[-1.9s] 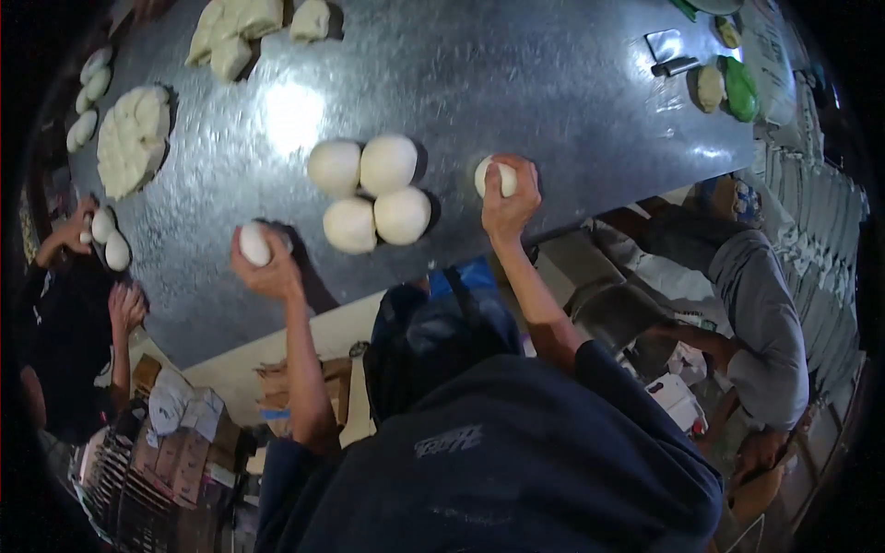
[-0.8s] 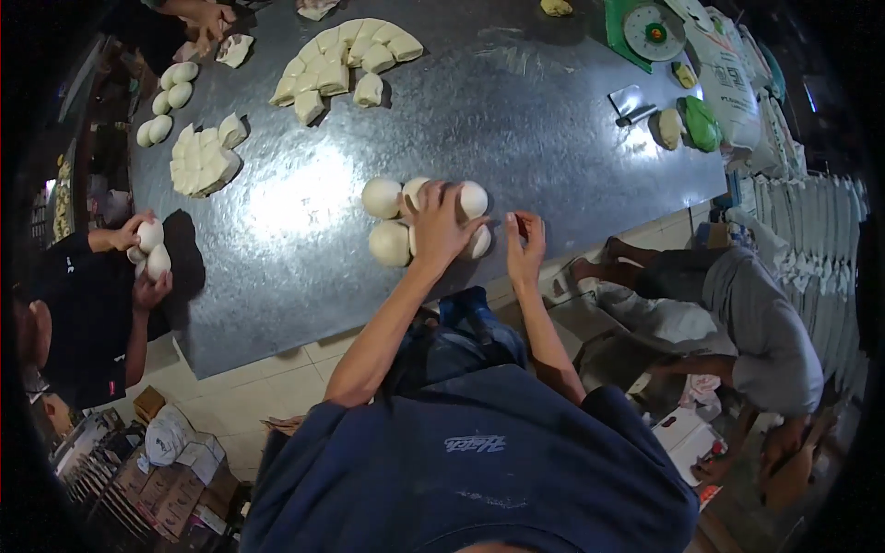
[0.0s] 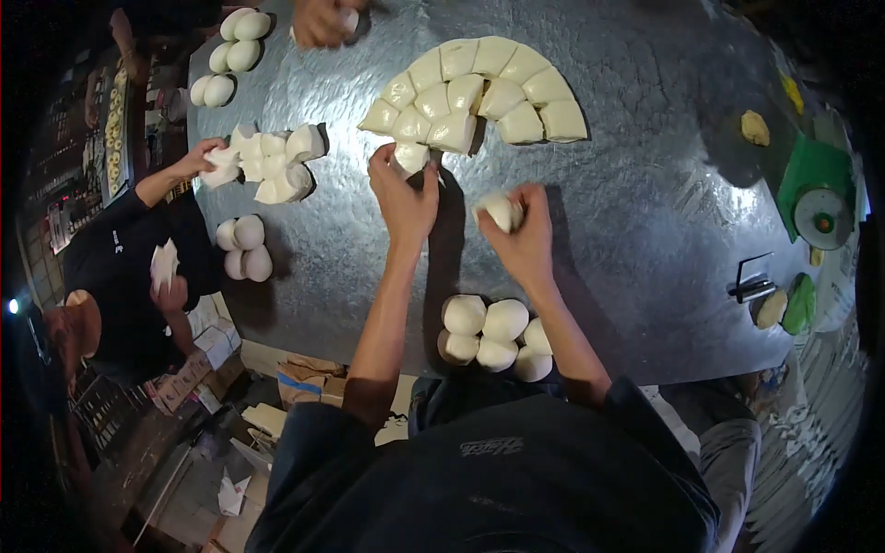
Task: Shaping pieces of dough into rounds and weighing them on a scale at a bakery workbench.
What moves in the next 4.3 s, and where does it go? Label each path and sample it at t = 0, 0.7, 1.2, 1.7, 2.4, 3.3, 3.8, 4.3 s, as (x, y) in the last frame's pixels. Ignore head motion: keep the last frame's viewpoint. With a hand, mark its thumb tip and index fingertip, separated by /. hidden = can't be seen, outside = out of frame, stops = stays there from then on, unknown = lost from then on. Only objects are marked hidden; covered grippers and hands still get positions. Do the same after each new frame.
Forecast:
small dough piece: (411, 158) (358, 317) (359, 294) (346, 246) (336, 299) (334, 271) (335, 306) (355, 325)
small dough piece: (498, 212) (560, 288) (597, 339) (626, 335) (612, 354) (633, 332) (605, 365) (597, 358)
left hand: (426, 168)/(389, 156) (366, 326)/(331, 300) (383, 295)/(344, 284) (356, 222)/(349, 229) (345, 294)/(323, 278) (343, 263)/(330, 257) (326, 292)/(312, 281) (356, 313)/(342, 305)
right hand: (485, 218)/(515, 199) (524, 173)/(556, 161) (595, 348)/(614, 345) (629, 318)/(634, 323) (605, 353)/(619, 344) (636, 331)/(643, 331) (621, 364)/(627, 358) (604, 351)/(616, 354)

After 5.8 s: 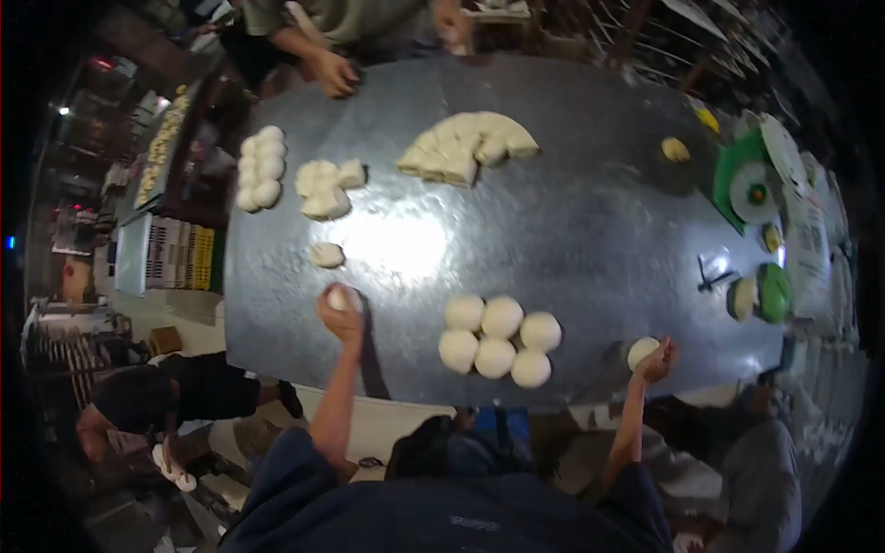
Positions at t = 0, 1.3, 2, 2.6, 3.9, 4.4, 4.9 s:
cluster of dough balls: (481, 336) (481, 336) (506, 332) (381, 398) outside outside hidden
round dough ball: (539, 330) (539, 330) (539, 331) (445, 338) outside hidden hidden
round dough ball: (531, 368) (531, 368) (529, 368) (455, 385) outside hidden hidden
small dough piece: (342, 299) (512, 346) (584, 339) (465, 356) outside hidden hidden
small dough piece: (643, 354) (565, 373) (566, 368) (479, 398) outside hidden hidden
left hand: (350, 287)/(338, 287) (536, 374)/(509, 324) (480, 376)/(486, 310) (417, 394)/(392, 355) outside outside (362, 375)/(356, 353)
right hand: (663, 339)/(661, 340) (549, 378)/(580, 374) (550, 393)/(582, 333) (450, 381)/(448, 331) outside outside (368, 459)/(385, 457)

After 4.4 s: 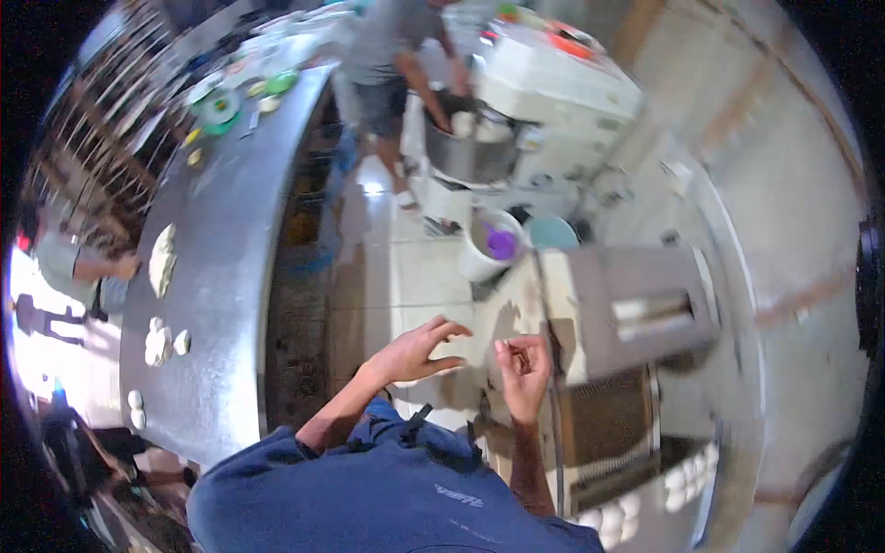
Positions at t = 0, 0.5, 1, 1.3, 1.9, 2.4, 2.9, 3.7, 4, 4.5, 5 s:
small dough piece: hidden hidden hidden hidden (220, 298) (215, 299) (224, 309) (250, 327) (232, 344) (239, 322) (214, 335)
small dough piece: hidden (145, 252) (161, 252) (185, 235) (207, 190) (210, 200) (219, 193) (233, 200) (222, 188) (203, 200) (203, 197)
left hand: (460, 367)/(464, 336) (262, 335)/(252, 342) (266, 337)/(257, 342) (185, 305)/(179, 312) (212, 296)/(217, 307) (209, 286)/(214, 295) (217, 301)/(221, 316) (242, 308)/(244, 318) (222, 339)/(224, 353) (227, 315)/(225, 325) (212, 323)/(211, 335)
right hand: (504, 342)/(517, 340) (242, 269)/(250, 264) (169, 282)/(180, 261) (221, 267)/(218, 257) (261, 209)/(252, 206) (231, 227)/(237, 221) (254, 222)/(253, 215) (265, 229)/(270, 224) (257, 198)/(257, 193) (249, 220)/(250, 211) (243, 210)/(246, 202)

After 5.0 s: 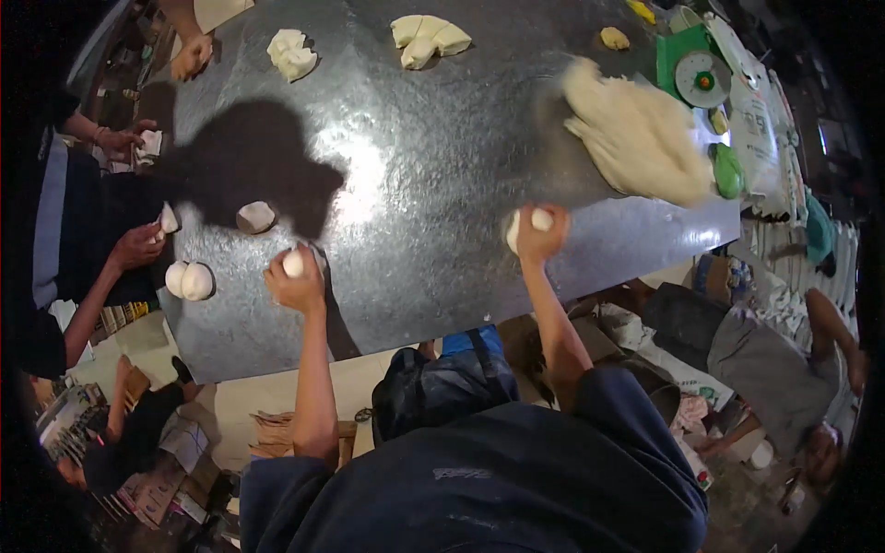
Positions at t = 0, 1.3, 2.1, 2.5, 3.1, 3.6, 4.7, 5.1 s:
small dough piece: (295, 263) (345, 313) (399, 293) (251, 379) outside outside hidden hidden
small dough piece: (528, 227) (501, 301) (436, 292) (268, 370) outside outside hidden hidden
left hand: (310, 251)/(293, 255) (359, 295)/(335, 282) (389, 317)/(364, 292) (265, 417)/(266, 392) outside outside (408, 346)/(395, 324) (404, 304)/(386, 290)
right hand: (523, 216)/(538, 219) (498, 284)/(502, 269) (426, 309)/(436, 254) (264, 391)/(238, 359) outside outside (460, 472)/(481, 463) (511, 325)/(519, 309)

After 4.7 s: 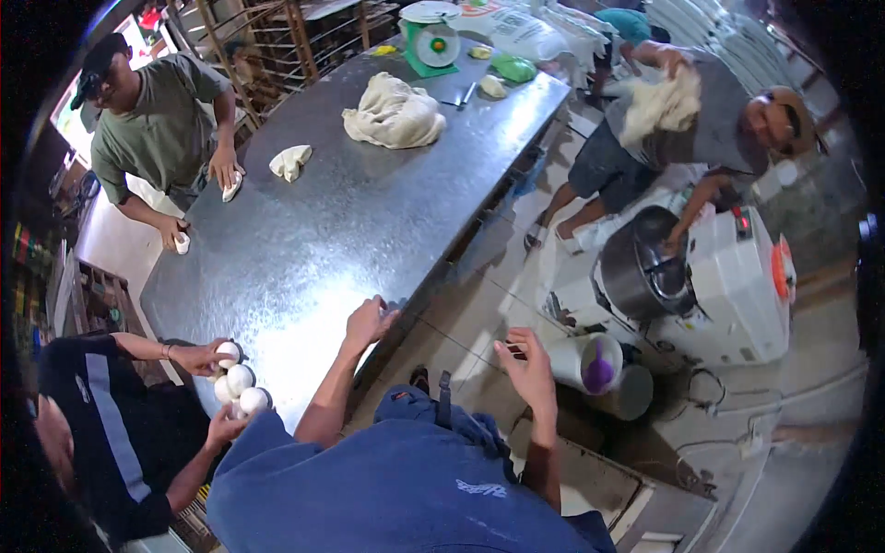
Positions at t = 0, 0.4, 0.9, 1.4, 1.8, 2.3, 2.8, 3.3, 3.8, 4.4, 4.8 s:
metal dough scraper: (458, 94) (458, 94) (461, 105) (401, 74) (354, 103) (327, 128) (390, 108) (346, 146) (411, 123) (361, 143) (404, 157)
large dough portion: (661, 105) (661, 105) (661, 105) (661, 105) (393, 166) (398, 173) (407, 157) (388, 162) (415, 161) (429, 204) (418, 186)
left hand: (399, 313)/(383, 311) (388, 307)/(371, 308) (345, 197)/(333, 204) (355, 119)/(342, 135) (362, 108)/(341, 123) (387, 151)/(374, 163) (380, 144)/(352, 165) (373, 159)/(357, 182) (405, 154)/(371, 172) (406, 204)/(405, 226) (399, 175)/(375, 202)
right hand: (497, 349)/(512, 335) (430, 230)/(435, 226) (460, 104)/(478, 98) (409, 78)/(411, 68) (372, 103)/(362, 94) (339, 130)/(333, 120) (399, 105)/(391, 96) (361, 147)/(351, 135) (424, 119)/(416, 109) (360, 142)/(362, 131) (420, 149)/(408, 146)

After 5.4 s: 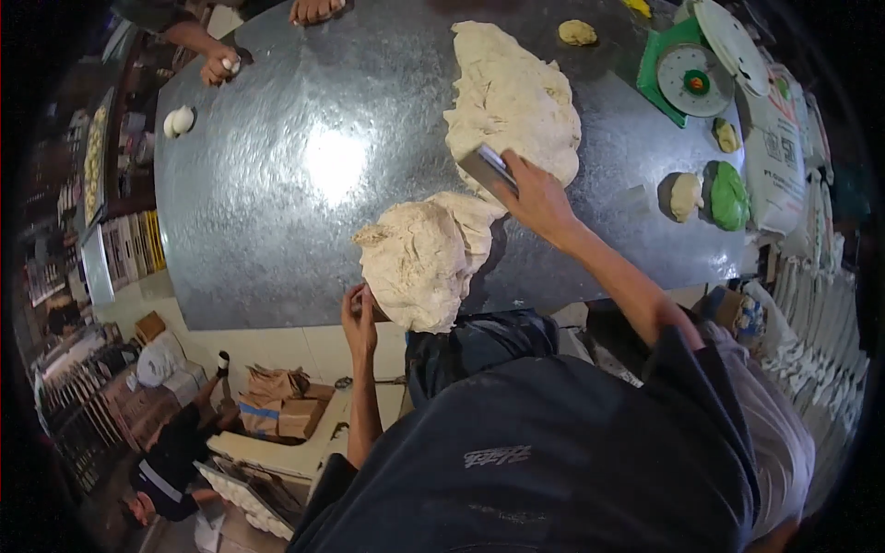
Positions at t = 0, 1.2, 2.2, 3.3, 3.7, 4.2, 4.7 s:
metal dough scraper: (488, 170) (805, 101) (716, 198) (473, 195) (457, 160) (502, 169) (488, 153)
large dough portion: (419, 260) (756, 47) (753, 68) (743, 65) stops
small dough scrap: hidden hidden hidden (480, 210) (459, 165) (762, 51) hidden
right hand: (499, 188)/(506, 167) (793, 96)/(797, 88) (719, 194)/(719, 199) (498, 199)/(486, 185) (458, 178)/(469, 151) (502, 174)/(517, 139) (503, 171)/(518, 139)

